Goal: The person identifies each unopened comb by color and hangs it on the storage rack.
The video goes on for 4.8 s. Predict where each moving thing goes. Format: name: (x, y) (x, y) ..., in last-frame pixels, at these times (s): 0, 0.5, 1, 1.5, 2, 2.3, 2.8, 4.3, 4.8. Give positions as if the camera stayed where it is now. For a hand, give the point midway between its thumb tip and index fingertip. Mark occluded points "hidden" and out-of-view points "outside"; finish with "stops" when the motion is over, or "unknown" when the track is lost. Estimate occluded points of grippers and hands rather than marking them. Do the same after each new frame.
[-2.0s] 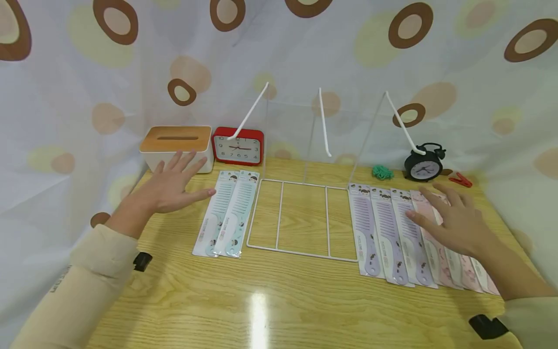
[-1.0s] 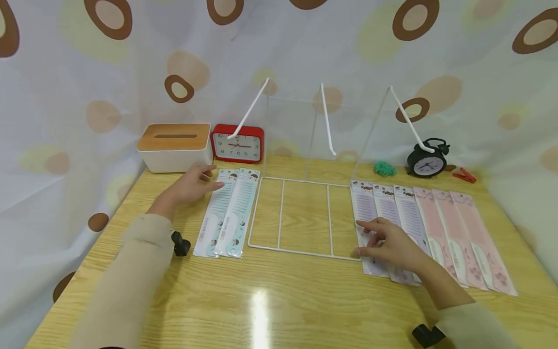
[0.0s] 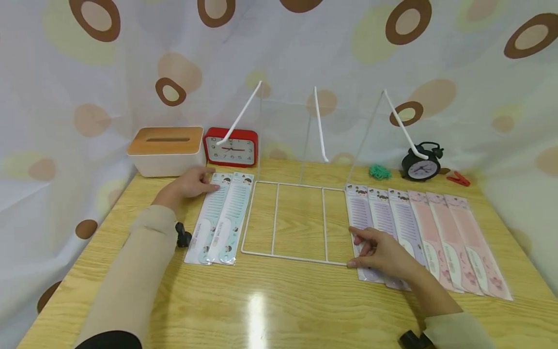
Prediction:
light blue packaged comb: (208, 217) (203, 236) (185, 246) (200, 234) (234, 216) (233, 202) (258, 152) (260, 135) (260, 135)
light blue packaged comb: (231, 218) (231, 218) (231, 218) (231, 218) (231, 218) (231, 218) (231, 218) (231, 218) (230, 232)
left hand: (227, 178) (215, 191) (199, 189) (209, 176) (224, 147) (233, 145) (254, 118) (244, 177) (247, 183)

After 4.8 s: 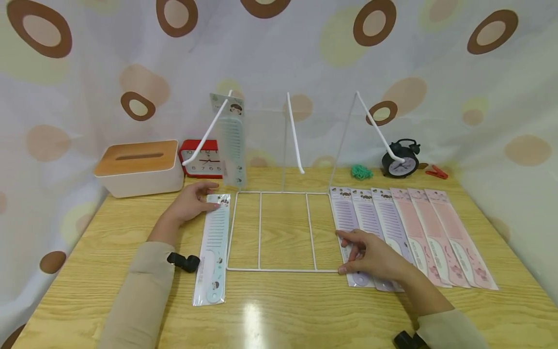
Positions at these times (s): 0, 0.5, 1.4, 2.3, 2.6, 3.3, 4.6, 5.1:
light blue packaged comb: (214, 247) (210, 264) (191, 217) (186, 224) (193, 225) (194, 221) (223, 165) (218, 169)
left hand: (228, 194) (221, 198) (195, 163) (202, 162) (199, 163) (203, 160) (218, 159) (213, 170)

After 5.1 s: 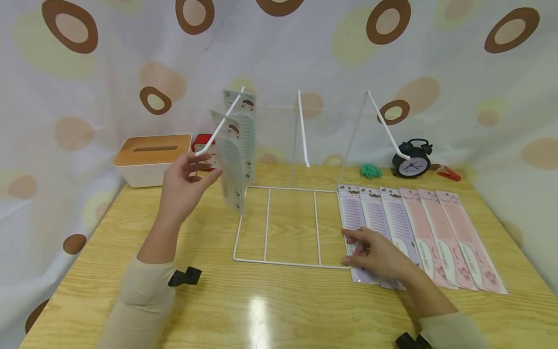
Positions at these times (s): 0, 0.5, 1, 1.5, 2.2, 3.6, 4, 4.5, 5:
purple packaged comb: (353, 221) (353, 221) (353, 221) (353, 235) (354, 233) (288, 220) (276, 160) (284, 146) (290, 145)
left hand: (225, 164) (240, 238) (248, 241) (246, 245) stops
right hand: (346, 241) (351, 202) (350, 198) (354, 187) (378, 171) (319, 155) (314, 125) (315, 114) (326, 141)

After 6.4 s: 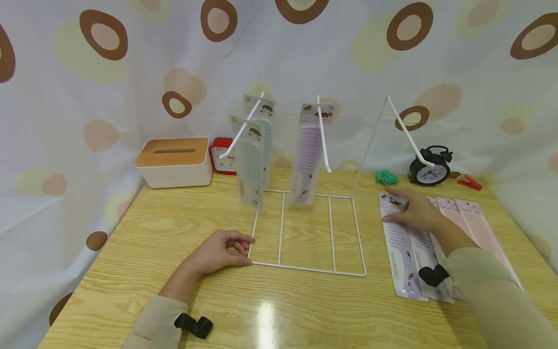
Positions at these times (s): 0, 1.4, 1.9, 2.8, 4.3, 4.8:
purple packaged comb: (401, 244) (363, 253) (332, 218) (317, 220) (314, 167) (314, 167)
right hand: (384, 202) (377, 196) (345, 172) (333, 166) (353, 167) (384, 187)

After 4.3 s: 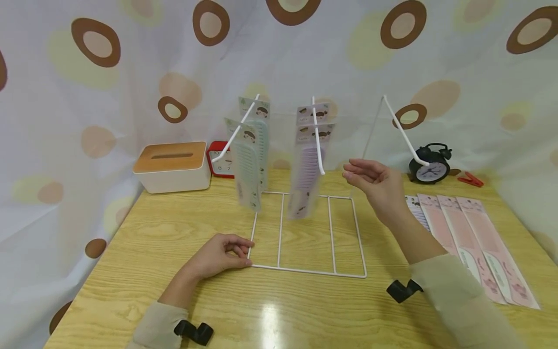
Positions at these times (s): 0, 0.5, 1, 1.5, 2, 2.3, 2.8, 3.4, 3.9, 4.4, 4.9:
purple packaged comb: (419, 218) (419, 218) (419, 218) (426, 246) (418, 254) (415, 253) (412, 249) (349, 240) (317, 231) (315, 219) (306, 188)
right hand: (351, 167) (383, 187) (406, 193) (405, 203) (398, 197) (407, 190) (426, 184) (368, 195) (337, 168) (335, 168) (339, 154)

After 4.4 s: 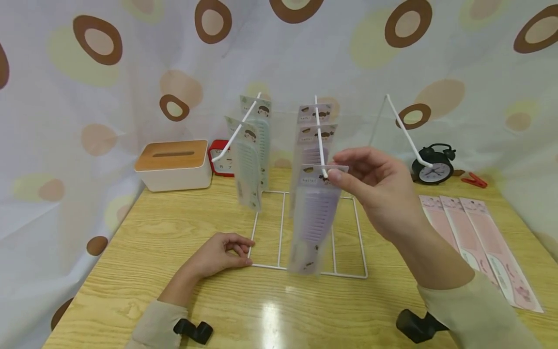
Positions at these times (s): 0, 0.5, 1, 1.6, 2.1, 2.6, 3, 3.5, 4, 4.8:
purple packaged comb: (315, 221) (306, 188) stops
pink packaged comb: (439, 226) (439, 226) (439, 226) (439, 226) (439, 226) (439, 226) (448, 252) (440, 255) hidden (401, 214)
right hand: (336, 168) (340, 154) (345, 157) (368, 179) (402, 188) (422, 199) (418, 202) (417, 191) (443, 187) (448, 159)

